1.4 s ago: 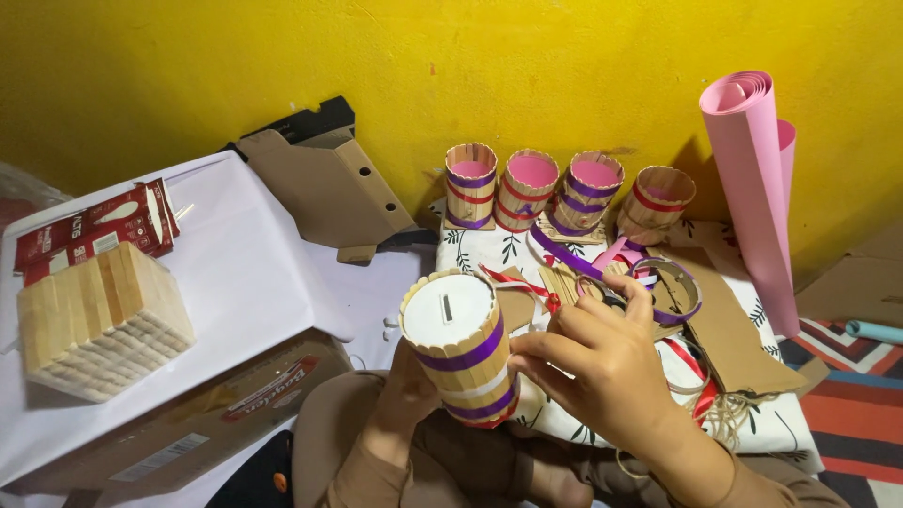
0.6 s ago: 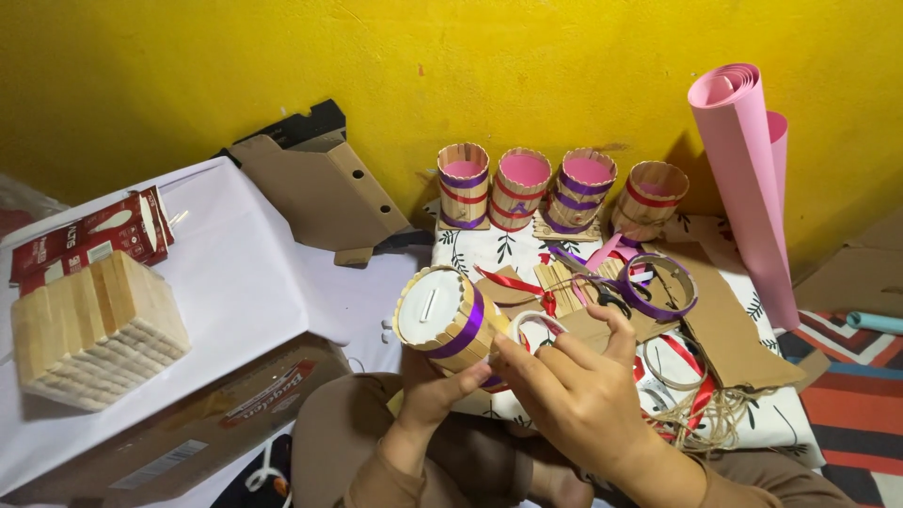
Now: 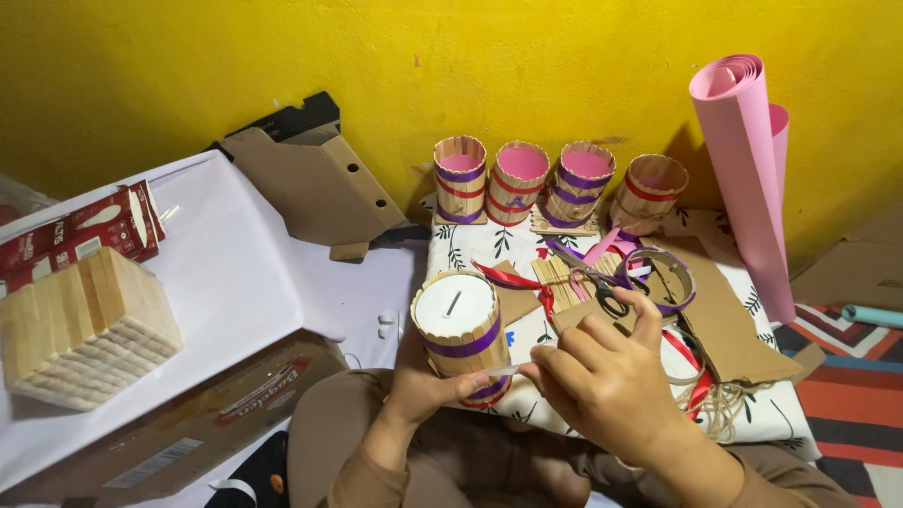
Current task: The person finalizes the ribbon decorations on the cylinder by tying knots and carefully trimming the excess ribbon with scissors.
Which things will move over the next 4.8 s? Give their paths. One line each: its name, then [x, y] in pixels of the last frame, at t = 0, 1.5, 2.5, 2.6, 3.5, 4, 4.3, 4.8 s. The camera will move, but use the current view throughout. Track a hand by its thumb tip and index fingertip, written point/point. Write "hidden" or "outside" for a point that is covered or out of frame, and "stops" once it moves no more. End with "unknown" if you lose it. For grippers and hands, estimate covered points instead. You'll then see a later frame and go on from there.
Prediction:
wooden stick coin bank with white slotted lid: [463, 339] [475, 355] [493, 301] [493, 296] [488, 294] [490, 297] [490, 291] [491, 274]
left hand: [487, 374]/[451, 291] [481, 403]/[457, 305] [514, 309]/[482, 253] [513, 307]/[477, 248] [505, 306]/[466, 245] [514, 314]/[465, 249] [514, 313]/[459, 250] [521, 304]/[458, 244]
right hand: [520, 358]/[541, 359] [527, 343]/[547, 345] [525, 307]/[536, 307] [524, 308]/[540, 304] [519, 299]/[538, 299] [521, 300]/[545, 306] [522, 299]/[539, 306] [536, 317]/[540, 298]

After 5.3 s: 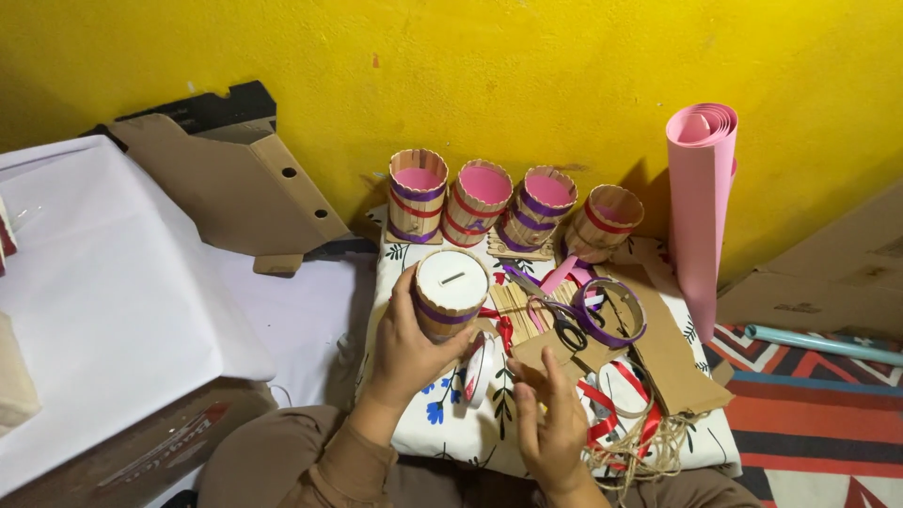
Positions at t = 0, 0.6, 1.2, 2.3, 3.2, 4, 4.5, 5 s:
wooden stick coin bank with white slotted lid: [449, 296] [443, 297] [440, 301] [438, 303] [449, 300] [449, 301] [411, 299] [410, 304]
black-handled scissors: [553, 310] [554, 311] [577, 330] [509, 306] [506, 297] [500, 309] [550, 277] [552, 304]
white tape roll: [481, 370] [479, 369] [471, 370] [476, 356] [485, 355] [488, 353] [495, 333] [488, 305]
left hand: [472, 331]/[416, 265] [467, 340]/[408, 267] [458, 346]/[413, 272] [457, 337]/[409, 267] [464, 346]/[418, 268] [462, 345]/[420, 267] [429, 315]/[380, 254] [423, 309]/[389, 263]
right hand: [523, 386]/[545, 354] [587, 341]/[575, 314] [615, 350]/[602, 325] [534, 333]/[539, 288] [522, 301]/[514, 281] [520, 293]/[512, 292] [559, 296]/[572, 251] [570, 320]/[573, 301]

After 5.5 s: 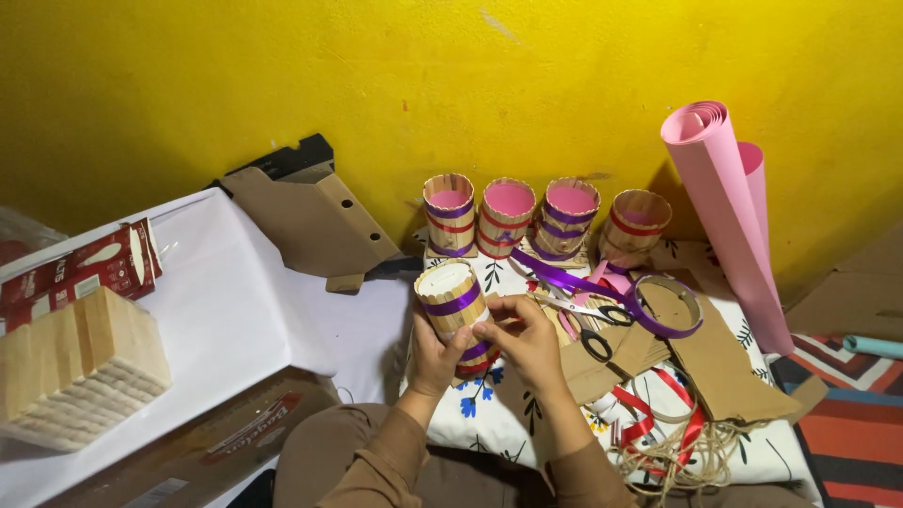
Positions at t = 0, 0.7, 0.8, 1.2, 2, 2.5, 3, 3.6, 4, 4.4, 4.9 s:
wooden stick coin bank with white slotted lid: [457, 315] [456, 314] [457, 315] [459, 310] [461, 308] [464, 306] [466, 308] [468, 306] [471, 308] stops
left hand: [467, 330]/[429, 288] [473, 341]/[433, 294] [479, 339]/[434, 283] [480, 348]/[429, 285] [485, 347]/[426, 283] [487, 346]/[427, 282] [487, 348]/[429, 279] [488, 349]/[430, 278] stops
right hand: [467, 327]/[486, 307] [484, 329]/[481, 325] [486, 332]/[485, 326] [493, 337]/[481, 329] [485, 337]/[491, 334] [484, 335]/[490, 335] [490, 339]/[489, 337] [499, 335]/[501, 334] [490, 335]/[494, 335] [504, 336]/[507, 329] [501, 339]/[505, 335]

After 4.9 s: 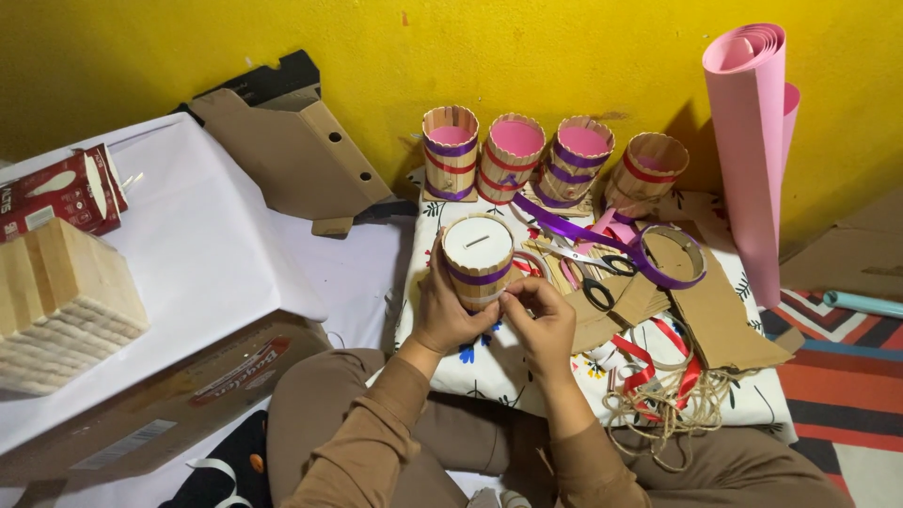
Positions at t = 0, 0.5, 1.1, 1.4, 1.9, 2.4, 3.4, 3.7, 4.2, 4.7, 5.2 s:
wooden stick coin bank with white slotted lid: [478, 262] [478, 263] [474, 256] [481, 234] [480, 230] [488, 225] stops
left hand: [496, 307]/[437, 230] [496, 307]/[441, 229] [497, 304]/[434, 227] [505, 284]/[440, 202] [502, 268]/[441, 209] [511, 264]/[459, 201] [505, 281]/[454, 210] [507, 280]/[457, 209] stops
right hand: [504, 295]/[509, 291] [495, 297]/[500, 296] [502, 287]/[508, 287] [503, 269]/[508, 268] [510, 266]/[512, 272] [522, 253]/[522, 252] [509, 267]/[512, 267] [510, 267]/[515, 268] [510, 265]/[517, 268] [517, 258]/[523, 261] [516, 261]/[515, 257]

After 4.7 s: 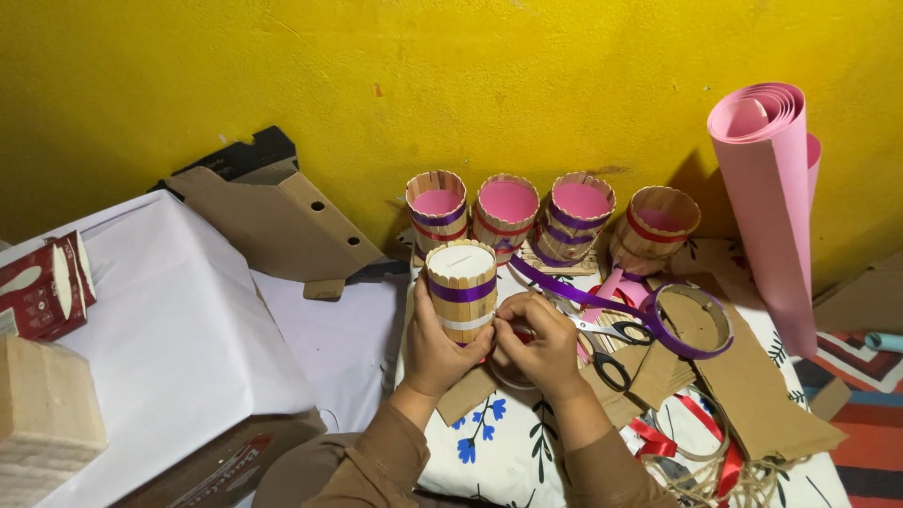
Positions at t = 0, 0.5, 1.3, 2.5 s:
left hand: [493, 331]/[426, 265] [492, 335]/[427, 266] [492, 334]/[428, 267] [489, 313]/[429, 268]

